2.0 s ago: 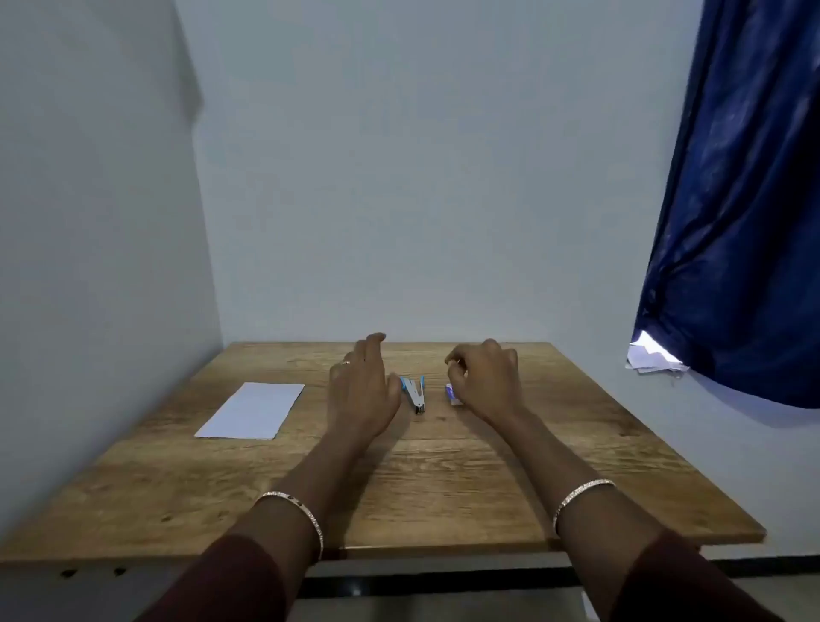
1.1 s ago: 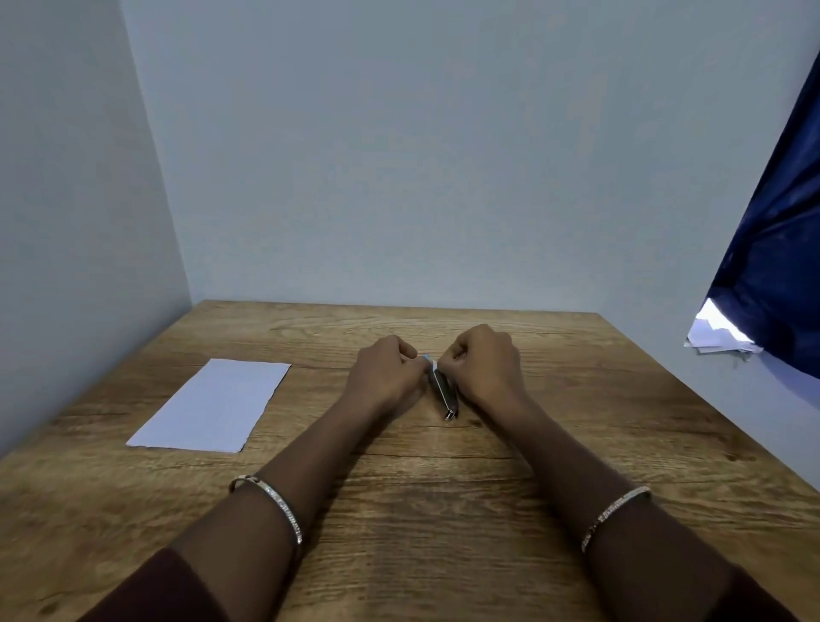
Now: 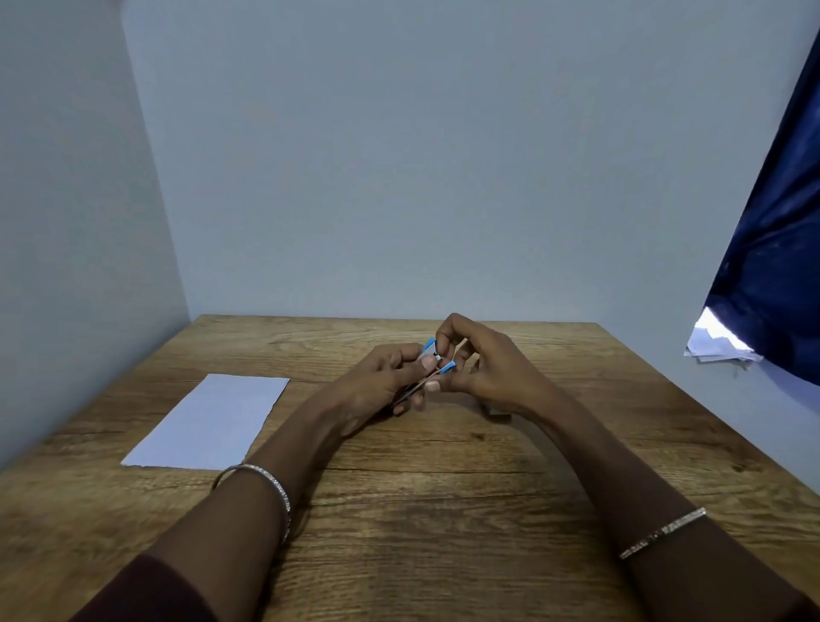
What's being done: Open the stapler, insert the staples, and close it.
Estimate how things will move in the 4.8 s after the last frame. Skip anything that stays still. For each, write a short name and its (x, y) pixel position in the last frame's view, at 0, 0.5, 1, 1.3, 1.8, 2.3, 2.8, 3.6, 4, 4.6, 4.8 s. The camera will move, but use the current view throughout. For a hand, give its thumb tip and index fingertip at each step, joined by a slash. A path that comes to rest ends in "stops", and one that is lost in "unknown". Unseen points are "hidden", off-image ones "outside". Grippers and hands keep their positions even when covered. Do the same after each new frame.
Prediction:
blue and silver stapler: (423, 373) (425, 365) (409, 360) (406, 355) (444, 345) (419, 382) (416, 393) (407, 392) (418, 388) (417, 372) (416, 373)
left hand: (441, 354)/(448, 377) (435, 348)/(442, 365) (410, 323)/(426, 342) (374, 303)/(390, 314) (379, 284)/(441, 336) (428, 340)/(455, 363) (419, 346)/(436, 368) (408, 347)/(426, 371) (427, 338)/(439, 368) (424, 316)/(443, 346) (422, 316)/(439, 346)
right hand: (424, 387)/(442, 355) (421, 378)/(443, 344) (414, 375)/(445, 348) (438, 348)/(463, 331) (481, 323)/(482, 305) (445, 333)/(456, 321) (432, 347)/(431, 342) (424, 337)/(431, 341) (431, 355)/(442, 344) (428, 338)/(447, 324) (428, 334)/(441, 317)

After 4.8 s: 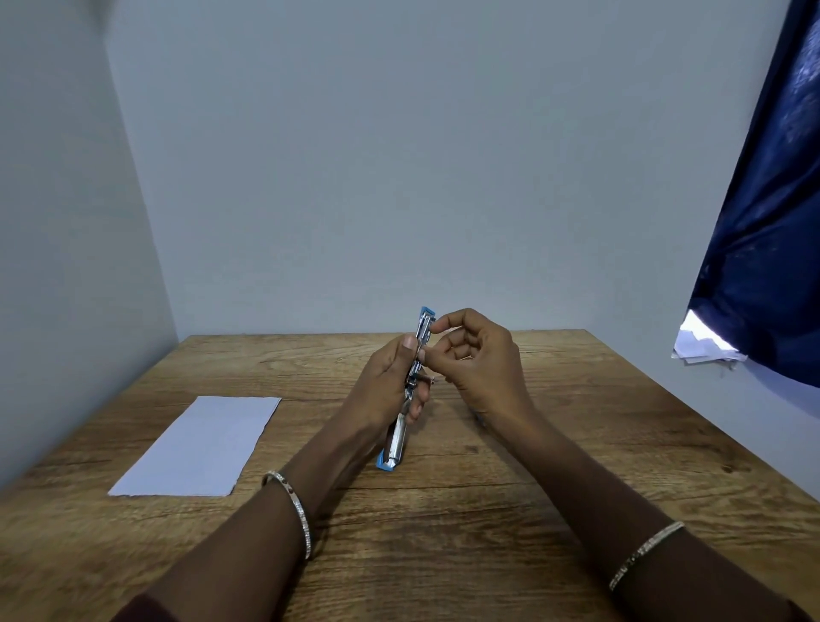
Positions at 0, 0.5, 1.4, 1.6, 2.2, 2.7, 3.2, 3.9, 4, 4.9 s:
blue and silver stapler: (409, 389) (406, 386) (405, 392) (406, 396) (398, 397) (400, 402) (399, 406) (396, 402) (395, 401) (387, 402)
small blue staple box: (488, 413) (488, 413) (488, 413) (488, 413) (488, 413) (488, 413) (488, 413) (439, 356) (438, 354) (423, 351)
short strip of staples: hidden hidden hidden hidden (504, 366) (516, 389) (528, 411) stops
left hand: (413, 332)/(431, 360) (411, 331)/(426, 363) (416, 339)/(434, 364) (415, 343)/(429, 373) (398, 343)/(428, 366) (426, 371)/(426, 371) (428, 380)/(428, 371) (433, 363)/(431, 354) (429, 353)/(435, 350) (415, 353)/(407, 350)
right hand: (419, 349)/(431, 332) (415, 361)/(432, 350) (416, 367)/(426, 357) (417, 375)/(432, 369) (509, 368)/(503, 355) (526, 411)/(517, 401) (500, 403)/(487, 371) (448, 374)/(440, 343) (449, 371)/(439, 342) (456, 373)/(452, 366)

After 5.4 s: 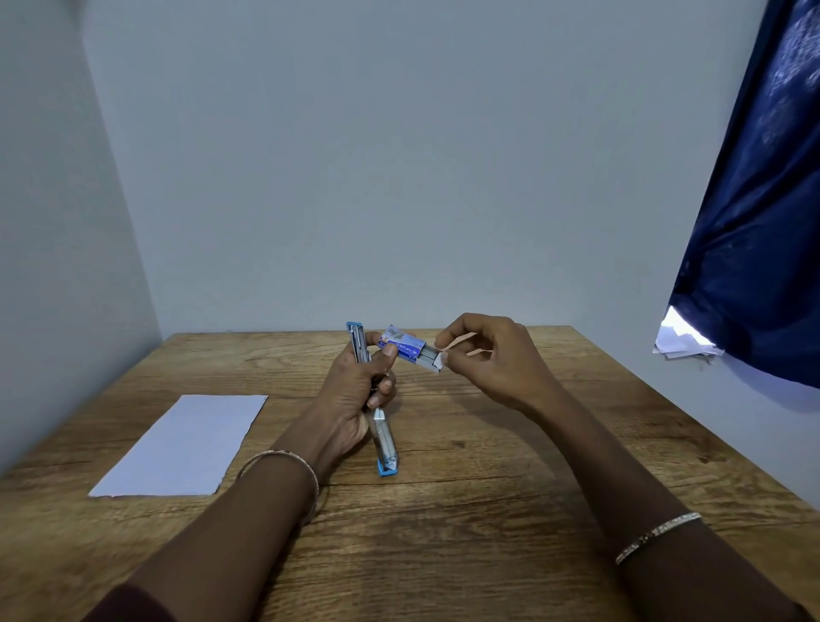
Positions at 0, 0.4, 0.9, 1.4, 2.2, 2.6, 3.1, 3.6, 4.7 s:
blue and silver stapler: (372, 398) (376, 397) (375, 400) (379, 400) (379, 403) (377, 409) (376, 411) (377, 412) (384, 416)
small blue staple box: (407, 346) (410, 348) (411, 352) (414, 351) (413, 355) (410, 359) (405, 359) (408, 362) (419, 367)
left hand: (396, 348)/(385, 341) (400, 348)/(392, 342) (401, 348)/(391, 344) (403, 348)/(394, 342) (402, 354)/(392, 347) (398, 358)/(388, 355) (394, 355)/(388, 360) (396, 357)/(386, 360) (408, 358)/(401, 360)
right hand: (445, 357)/(442, 351) (441, 369)/(432, 358) (442, 365)/(428, 361) (432, 364)/(433, 366) (433, 376)/(430, 379) (438, 352)/(440, 355) (463, 365)/(461, 360) (463, 444)/(467, 431) (443, 385)/(450, 370)

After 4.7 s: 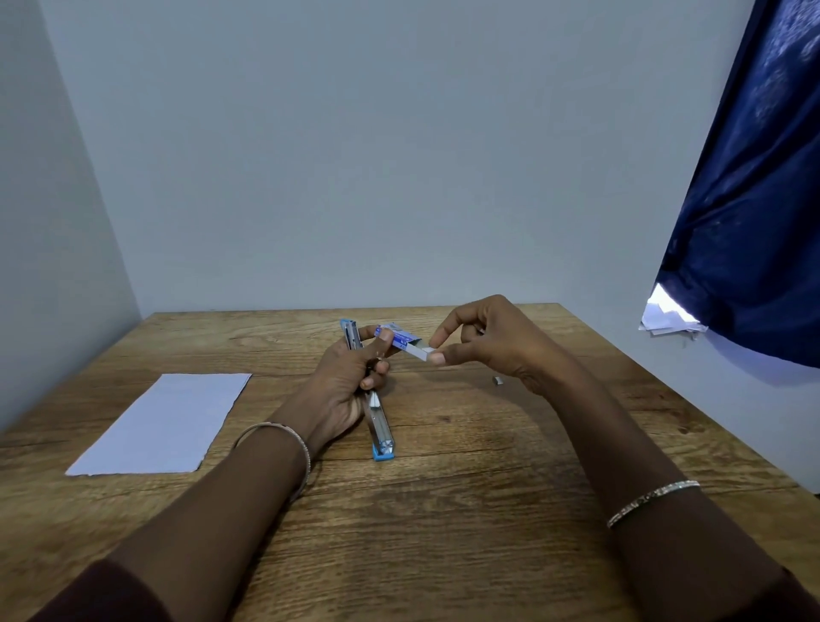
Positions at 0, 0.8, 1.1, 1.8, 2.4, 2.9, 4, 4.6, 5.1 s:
blue and silver stapler: (369, 391) (379, 402) (378, 400) (393, 401) (398, 401) (399, 403) (405, 406) (391, 395) (392, 399)
small blue staple box: (402, 340) (432, 353) (453, 379) (448, 390) stops
short strip of staples: hidden (480, 338) (467, 334) (441, 327) (395, 360) hidden (402, 356) (392, 364) hidden
left hand: (393, 333)/(386, 336) (418, 345)/(420, 349) (383, 322)/(409, 350) (387, 334)/(416, 351) (392, 339)/(425, 350) (395, 345)/(429, 351) (405, 344)/(443, 346) (386, 336)/(425, 342) (390, 342)/(425, 356)
right hand: (428, 359)/(435, 344) (435, 374)/(426, 340) (451, 405)/(450, 364) (440, 341)/(433, 319) (407, 359)/(395, 349) (407, 368)/(395, 366) (409, 366)/(415, 348) (413, 362)/(392, 356) (411, 355)/(378, 351)

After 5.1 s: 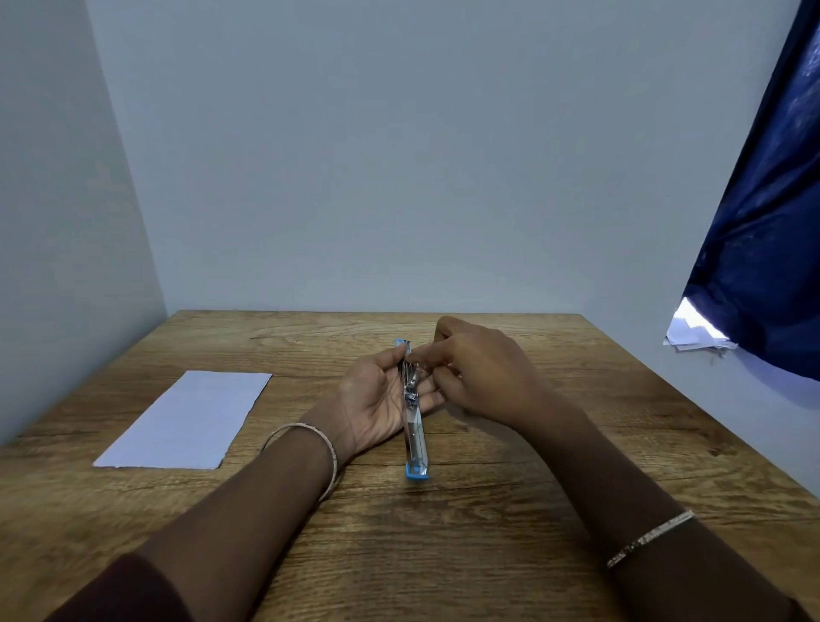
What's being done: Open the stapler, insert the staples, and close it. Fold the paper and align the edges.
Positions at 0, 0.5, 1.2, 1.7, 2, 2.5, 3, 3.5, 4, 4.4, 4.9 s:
blue and silver stapler: (411, 405) (406, 400) (407, 396) (410, 400) (402, 383) (408, 341) (423, 342) (425, 350) (410, 380) (410, 386) (407, 398)
left hand: (411, 347)/(446, 363) (400, 349)/(433, 354) (402, 346)/(445, 350) (398, 348)/(434, 357) (381, 330)/(419, 335) (392, 325)/(423, 324) (437, 315)/(447, 303) (430, 325)/(439, 314) (379, 323)/(389, 324) (380, 343)/(388, 342) (236, 406)/(240, 388)
right hand: (432, 362)/(399, 356) (416, 381)/(402, 345) (412, 353)/(405, 346) (408, 360)/(397, 355) (433, 382)/(398, 344) (393, 355)/(401, 343) (413, 354)/(410, 339) (419, 353)/(412, 347) (389, 384)/(423, 393) (391, 375)/(424, 386) (364, 385)/(344, 377)

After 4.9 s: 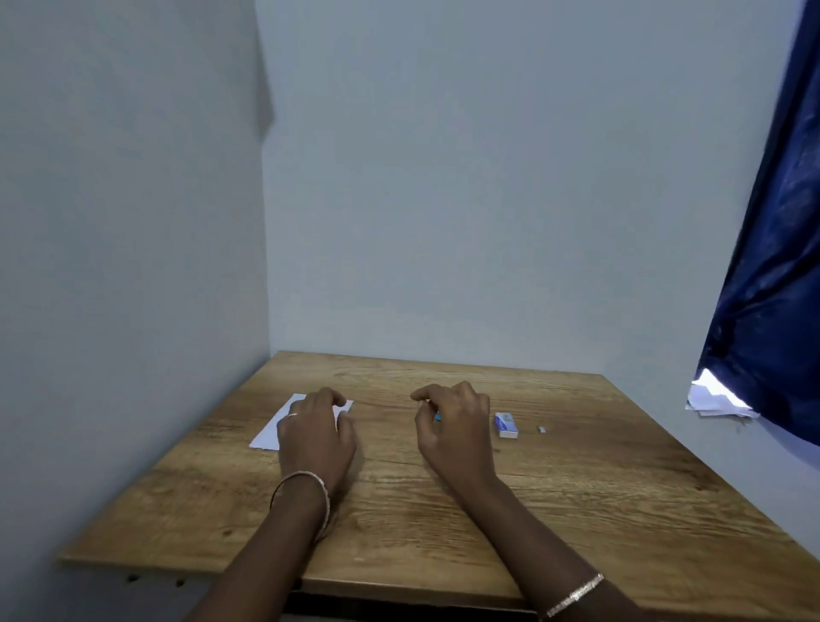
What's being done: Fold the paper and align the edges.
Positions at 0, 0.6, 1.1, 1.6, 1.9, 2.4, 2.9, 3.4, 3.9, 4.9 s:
white paper sheet: (290, 419) (302, 424) (296, 413) (319, 379) (377, 358) (436, 369) (437, 384) (423, 372) (428, 372) (429, 376)
left hand: (340, 414)/(341, 403) (306, 436)/(270, 418) (306, 438)/(273, 426) (282, 399)/(265, 381) (356, 350)/(358, 352) (414, 370)/(397, 340) (426, 378)/(421, 357) (413, 355)/(414, 357) (424, 370)/(414, 361) (421, 373)/(416, 364)
right hand: (425, 406)/(411, 400) (316, 424)/(336, 379) (308, 427)/(314, 377) (334, 396)/(368, 346) (394, 367)/(400, 356) (455, 361)/(457, 343) (447, 375)/(450, 361) (448, 369)/(454, 366) (453, 363)/(456, 384) (455, 364)/(453, 379)

